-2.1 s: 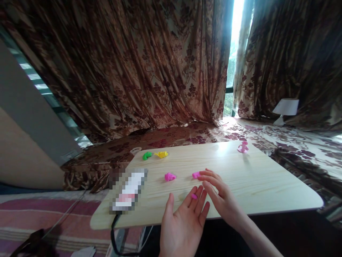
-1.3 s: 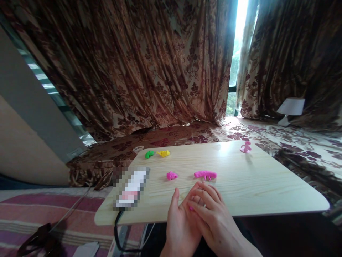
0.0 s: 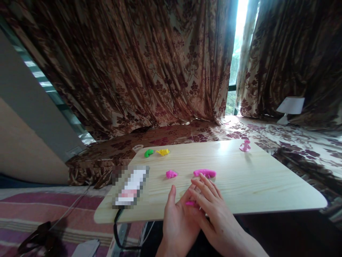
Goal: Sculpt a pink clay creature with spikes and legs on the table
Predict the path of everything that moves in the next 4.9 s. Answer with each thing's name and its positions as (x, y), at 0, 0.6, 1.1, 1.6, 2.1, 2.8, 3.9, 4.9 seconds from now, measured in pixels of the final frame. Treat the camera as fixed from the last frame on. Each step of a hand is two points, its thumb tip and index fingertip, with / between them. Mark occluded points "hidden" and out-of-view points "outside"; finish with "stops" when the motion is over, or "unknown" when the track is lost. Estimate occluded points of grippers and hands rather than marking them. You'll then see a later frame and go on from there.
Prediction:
long pink clay creature body: (205, 173) (205, 173) (209, 172) (209, 167) (211, 170) (212, 171) (212, 173) (204, 174)
small pink clay spike: (191, 203) (214, 192) (227, 182) (217, 176) (217, 177) hidden hidden hidden
left hand: (182, 187)/(198, 181) (195, 169)/(201, 166) (207, 169)/(204, 169) (209, 173)/(208, 170) (211, 175)/(211, 172) (213, 177)/(212, 173) (210, 176)/(211, 174) (203, 170)/(203, 170)
right hand: (197, 207)/(187, 194) (219, 196)/(215, 194) (229, 184)/(227, 182) (219, 177)/(216, 176) (219, 178)/(216, 178) (219, 178)/(214, 178) (218, 181)/(215, 178) (229, 182)/(224, 180)

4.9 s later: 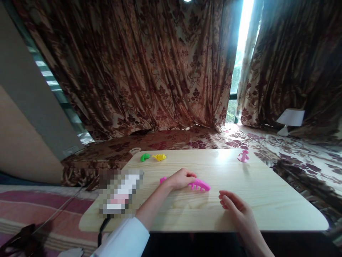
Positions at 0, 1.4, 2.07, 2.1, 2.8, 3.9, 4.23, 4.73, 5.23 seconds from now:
pink clay lump: (164, 181) (166, 181) (168, 181) (168, 182) (169, 188) (170, 198) (163, 182) (159, 193) (159, 193)
left hand: (198, 180)/(198, 180) (163, 184)/(166, 179) (190, 185)/(189, 189) (186, 183)/(186, 186) (168, 192)/(169, 187) (174, 196)/(174, 191) (168, 185)/(164, 172) (195, 221)/(202, 219) outside/(227, 253)
right hand: (224, 195)/(219, 193) (209, 191)/(205, 185) (210, 190)/(206, 185) (211, 189)/(206, 184) (197, 204)/(192, 194) (219, 191)/(218, 187) (220, 199)/(217, 195) (201, 229)/(192, 229) (209, 213)/(199, 192)

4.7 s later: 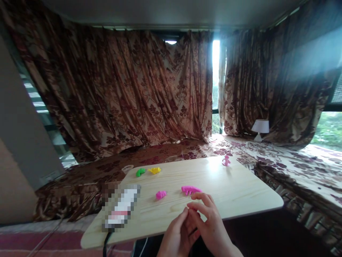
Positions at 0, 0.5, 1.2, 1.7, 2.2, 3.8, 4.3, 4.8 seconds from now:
left hand: (189, 209)/(195, 207) (201, 218)/(208, 215) (165, 205)/(182, 189) (169, 207)/(186, 193) (170, 204)/(184, 190) (168, 203)/(186, 190) (157, 217)/(169, 191) unknown
right hand: (193, 210)/(187, 211) (197, 195)/(190, 185) (166, 238)/(167, 201) (165, 232)/(165, 200) (167, 219)/(167, 194) (167, 210)/(167, 193) (156, 240)/(156, 206) (162, 222)/(161, 198)

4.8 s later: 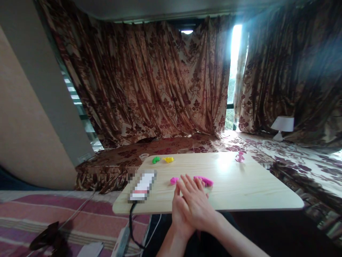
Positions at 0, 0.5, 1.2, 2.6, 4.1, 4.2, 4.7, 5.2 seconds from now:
long pink clay creature body: (204, 181) (204, 181) (204, 181) (211, 174) (223, 181) (221, 181) (220, 184) (222, 185)
small pink clay spike: hidden (194, 199) (202, 194) (225, 188) (226, 177) (226, 176) (227, 178) (230, 181)
right hand: (179, 200)/(177, 181) (201, 188)/(196, 188) (206, 196)/(200, 194) (226, 188)/(224, 187) (231, 176)/(225, 174) (234, 176)/(226, 174) (237, 186)/(229, 178) (237, 185)/(232, 179)

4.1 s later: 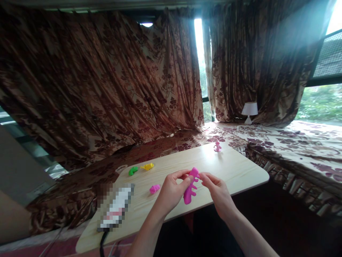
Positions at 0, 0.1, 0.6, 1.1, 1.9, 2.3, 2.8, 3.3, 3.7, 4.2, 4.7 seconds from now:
long pink clay creature body: (190, 186) (188, 186) (185, 191) (186, 192) (187, 187) (186, 184) (191, 175) (188, 174) (185, 173) (186, 169) (174, 179)
left hand: (194, 176)/(196, 170) (191, 175)/(193, 170) (188, 177)/(194, 174) (190, 178)/(196, 175) (191, 178)/(195, 175) (193, 178)/(195, 177) (182, 178)/(184, 174) (179, 173)/(183, 171) (177, 175)/(180, 172) (167, 187)/(168, 186) (173, 188)/(175, 185)
right hand: (202, 174)/(197, 173) (205, 173)/(199, 172) (205, 186)/(198, 178) (205, 185)/(201, 179) (196, 183)/(194, 182) (199, 181)/(198, 168) (204, 172)/(203, 169) (199, 174)/(197, 167) (195, 173)/(194, 167) (190, 166)/(190, 166) (182, 177)/(181, 174)

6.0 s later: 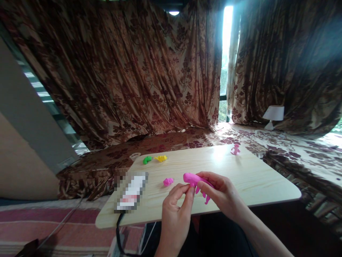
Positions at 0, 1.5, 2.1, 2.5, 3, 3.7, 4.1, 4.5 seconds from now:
left hand: (194, 190)/(197, 188) (197, 192)/(199, 193) (196, 192)/(198, 195) (196, 191)/(195, 187) (194, 190)/(195, 190) (201, 194)/(204, 197) (201, 193)/(205, 195) (203, 200)/(204, 199)
right hand: (198, 184)/(192, 179) (202, 180)/(196, 174) (199, 183)/(193, 180) (203, 179)/(197, 176) (201, 181)/(195, 179) (201, 181)/(197, 179) (200, 180)/(196, 178) (204, 176)/(200, 174)

